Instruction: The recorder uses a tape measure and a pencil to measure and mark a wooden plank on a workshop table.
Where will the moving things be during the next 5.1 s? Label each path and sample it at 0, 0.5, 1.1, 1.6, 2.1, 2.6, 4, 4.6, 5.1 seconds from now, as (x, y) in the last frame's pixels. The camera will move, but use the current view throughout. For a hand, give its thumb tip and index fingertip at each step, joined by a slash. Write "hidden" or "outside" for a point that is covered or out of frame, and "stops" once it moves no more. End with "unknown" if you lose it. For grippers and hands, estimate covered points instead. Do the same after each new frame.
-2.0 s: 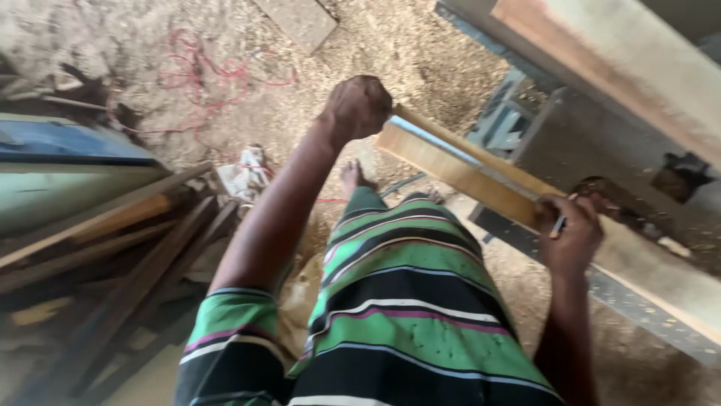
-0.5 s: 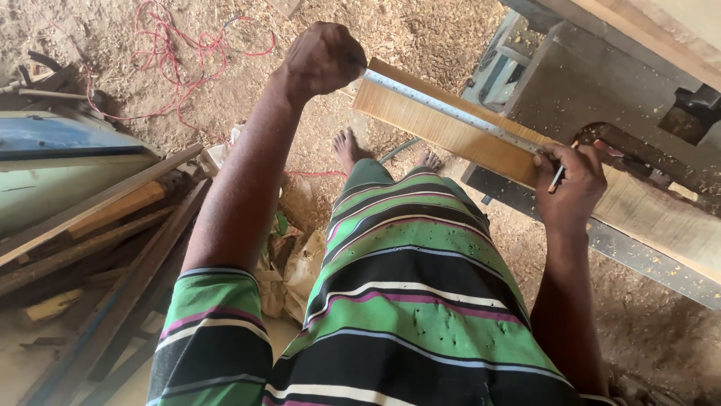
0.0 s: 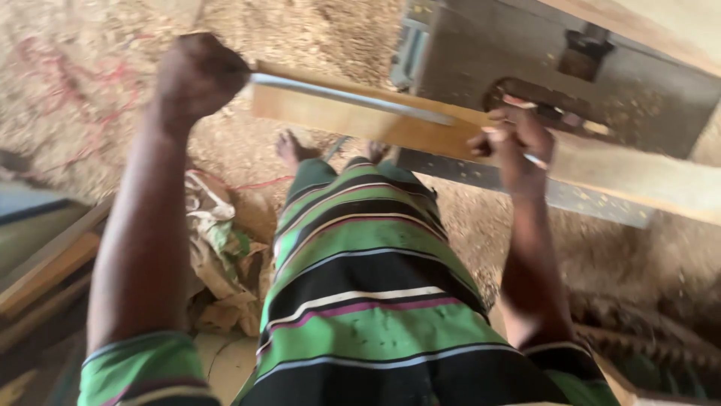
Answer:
tape measure: (336, 95) (343, 95) (342, 99) (348, 99) (356, 96) (364, 95) (499, 106) (523, 166) (501, 168)
pencil: (525, 153) (488, 143) (487, 142) (493, 148) (480, 224) (452, 252) (554, 255) (585, 248) (660, 154)
left hand: (243, 71)/(243, 72) (244, 67)/(250, 63) (237, 70)/(237, 86) (244, 70)/(251, 84) (256, 82)/(242, 93) (280, 103)/(276, 93) (408, 116)/(404, 115) (430, 198)/(427, 199) (440, 248)/(432, 250)
right hand: (499, 130)/(493, 119) (471, 138)/(471, 132) (470, 136)/(470, 130) (470, 138)/(471, 136) (463, 221)/(466, 216) (447, 250)/(450, 249) (543, 255)/(545, 250) (568, 243)/(569, 232) (629, 148)/(635, 138)

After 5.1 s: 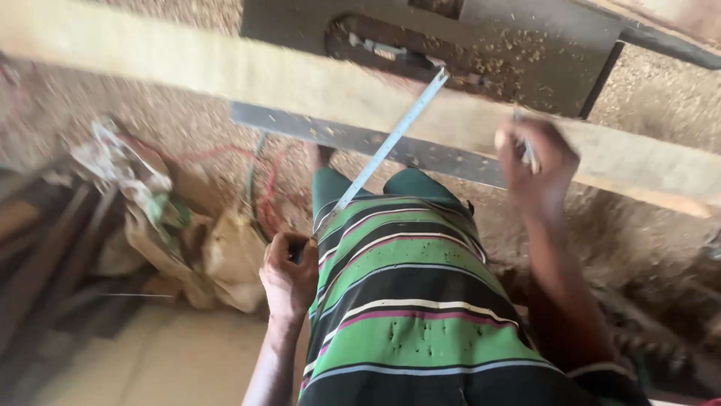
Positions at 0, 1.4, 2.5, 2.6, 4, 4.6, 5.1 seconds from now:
tape measure: (381, 155) (361, 146) (184, 151) (189, 142) (192, 132) (198, 128) (200, 132)
pencil: (525, 144) (410, 33) (330, 163) (325, 161) (316, 163) (324, 160) (318, 168)
left hand: (311, 243)/(304, 244) (337, 237)/(330, 242) (68, 135)/(60, 136) (75, 114)/(79, 124) (76, 92)/(87, 103) (70, 88)/(90, 99) (104, 99)/(99, 97)
right hand: (498, 136)/(502, 125) (394, 36)/(378, 14) (306, 159)/(309, 150) (303, 156)/(307, 147) (303, 164)/(299, 153) (312, 161)/(306, 152) (309, 166)/(301, 157)

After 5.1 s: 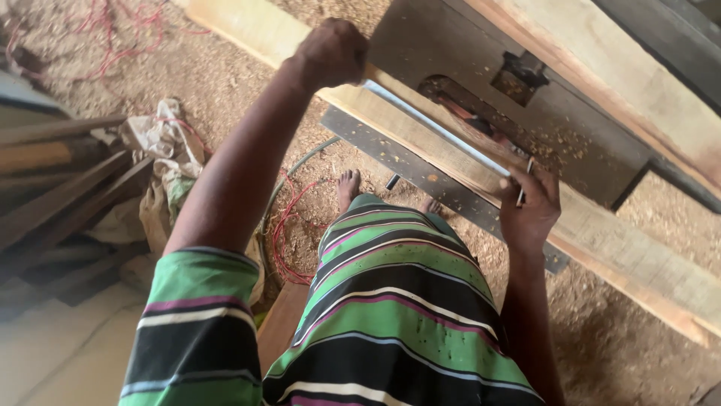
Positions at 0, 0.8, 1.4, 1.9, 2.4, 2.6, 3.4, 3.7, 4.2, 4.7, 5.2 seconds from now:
tape measure: (428, 122) (430, 118) (437, 122) (459, 123) (543, 156) (564, 170) (582, 171) (583, 176) (609, 189) (612, 184) (606, 182)
pencil: (525, 183) (552, 202) (548, 208) (520, 269) (514, 283) (508, 281) (517, 281) (513, 282) (517, 279) (512, 267) (518, 264)
left hand: (355, 71)/(355, 69) (362, 72)/(356, 62) (364, 76)/(360, 66) (392, 71)/(391, 69) (462, 96)/(461, 101) (491, 120)/(492, 115) (519, 135)/(520, 131) (519, 130)/(523, 132) (524, 128)/(526, 135) (525, 129)/(539, 130) (520, 124)/(521, 127)
right hand: (511, 179)/(515, 168) (537, 194)/(539, 188) (534, 191)/(533, 192) (509, 263)/(512, 260) (503, 277)/(503, 276) (499, 275)/(500, 274) (507, 273)/(508, 265) (503, 274)/(505, 266) (505, 273)/(505, 265) (499, 259)/(497, 251) (505, 257)/(503, 252)

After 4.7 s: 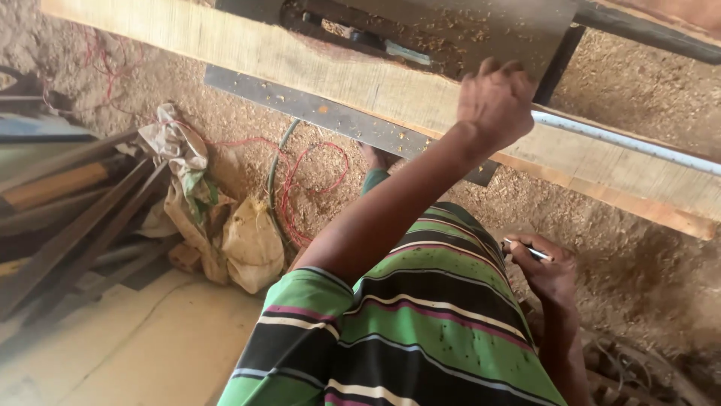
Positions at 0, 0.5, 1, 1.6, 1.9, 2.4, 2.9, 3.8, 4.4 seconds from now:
tape measure: (620, 140) (622, 136) (607, 144) (611, 141) (606, 144) (609, 141) (619, 150) (661, 148) (663, 139)
pencil: (531, 250) (535, 247) (600, 259) outside outside outside (681, 297) (606, 163) (591, 126)
left hand: (505, 102)/(524, 99) (506, 95)/(510, 98) (513, 112)/(517, 114) (524, 118)/(526, 113) (519, 116)/(524, 113) (519, 114)/(523, 115) (522, 117)/(527, 120) (540, 96)/(537, 100) (531, 91)/(558, 73)
right hand: (515, 243)/(512, 235) (519, 242)/(517, 235) (604, 249)/(593, 243) outside outside outside (666, 279)/(659, 272) (588, 147)/(590, 144) (574, 116)/(569, 120)

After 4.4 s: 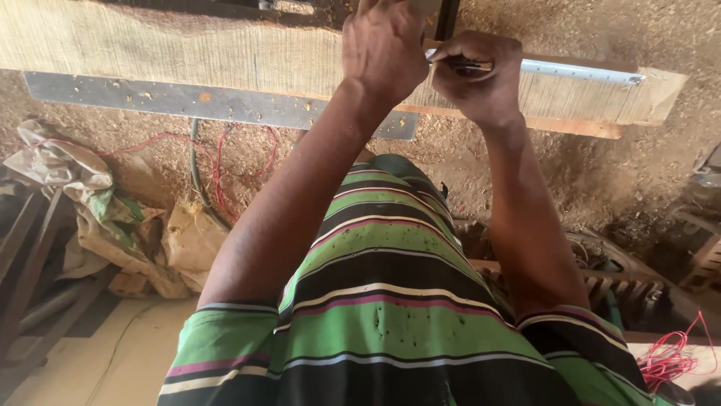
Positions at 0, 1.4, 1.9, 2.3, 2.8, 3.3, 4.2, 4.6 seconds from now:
tape measure: (534, 67) (537, 56) (528, 57) outside (386, 77) (293, 50) (251, 39) (254, 42)
pencil: (464, 64) (463, 62) (432, 173) (501, 198) (486, 202) (468, 158) hidden hidden
left hand: (396, 33)/(419, 5) (419, 45)/(417, 35) (405, 41)/(415, 31) outside (256, 40)/(253, 39) (155, 29)/(150, 31) (106, 25)/(103, 27) (102, 43)/(94, 50)
right hand: (446, 56)/(442, 62) (446, 63)/(441, 60) (429, 175)/(430, 180) (484, 195)/(483, 192) (468, 186)/(464, 179) (451, 133)/(454, 122) (384, 107)/(401, 55) (390, 94)/(409, 37)

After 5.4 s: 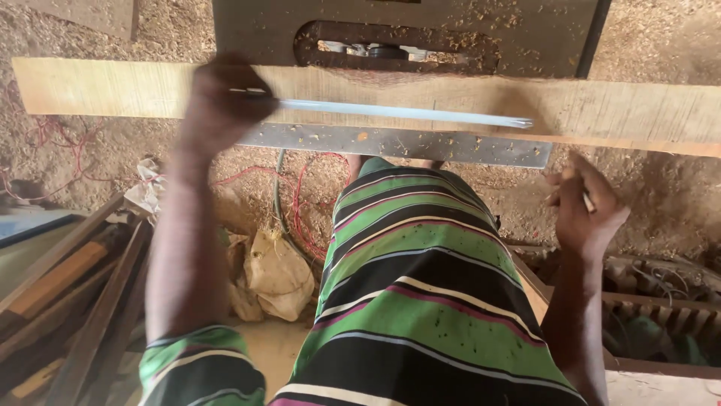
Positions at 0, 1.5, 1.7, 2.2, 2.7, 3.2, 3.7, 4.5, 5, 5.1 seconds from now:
tape measure: (389, 112) (366, 103) (359, 102) (371, 94) (385, 101) (389, 88) (420, 98) (423, 92) (415, 87) (423, 90)
pencil: (584, 192) (502, 127) (500, 131) (501, 128) (554, 126) (548, 101) (569, 96) (579, 94) (603, 95) (617, 99)
left hand: (278, 101)/(268, 109) (241, 81)/(254, 93) (249, 81)/(251, 90) (256, 67)/(260, 82) (283, 83)/(273, 86) (299, 68)/(291, 70) (293, 82)/(305, 90) (291, 75)/(303, 85) (306, 64)/(312, 72) (315, 68)/(318, 72)
right hand: (573, 170)/(570, 154) (489, 111)/(486, 105) (488, 122)/(485, 112) (491, 120)/(490, 103) (533, 115)/(535, 103) (526, 101)/(533, 99) (543, 96)/(547, 95) (554, 95)/(556, 92) (569, 96)/(577, 85) (585, 91)/(589, 84)

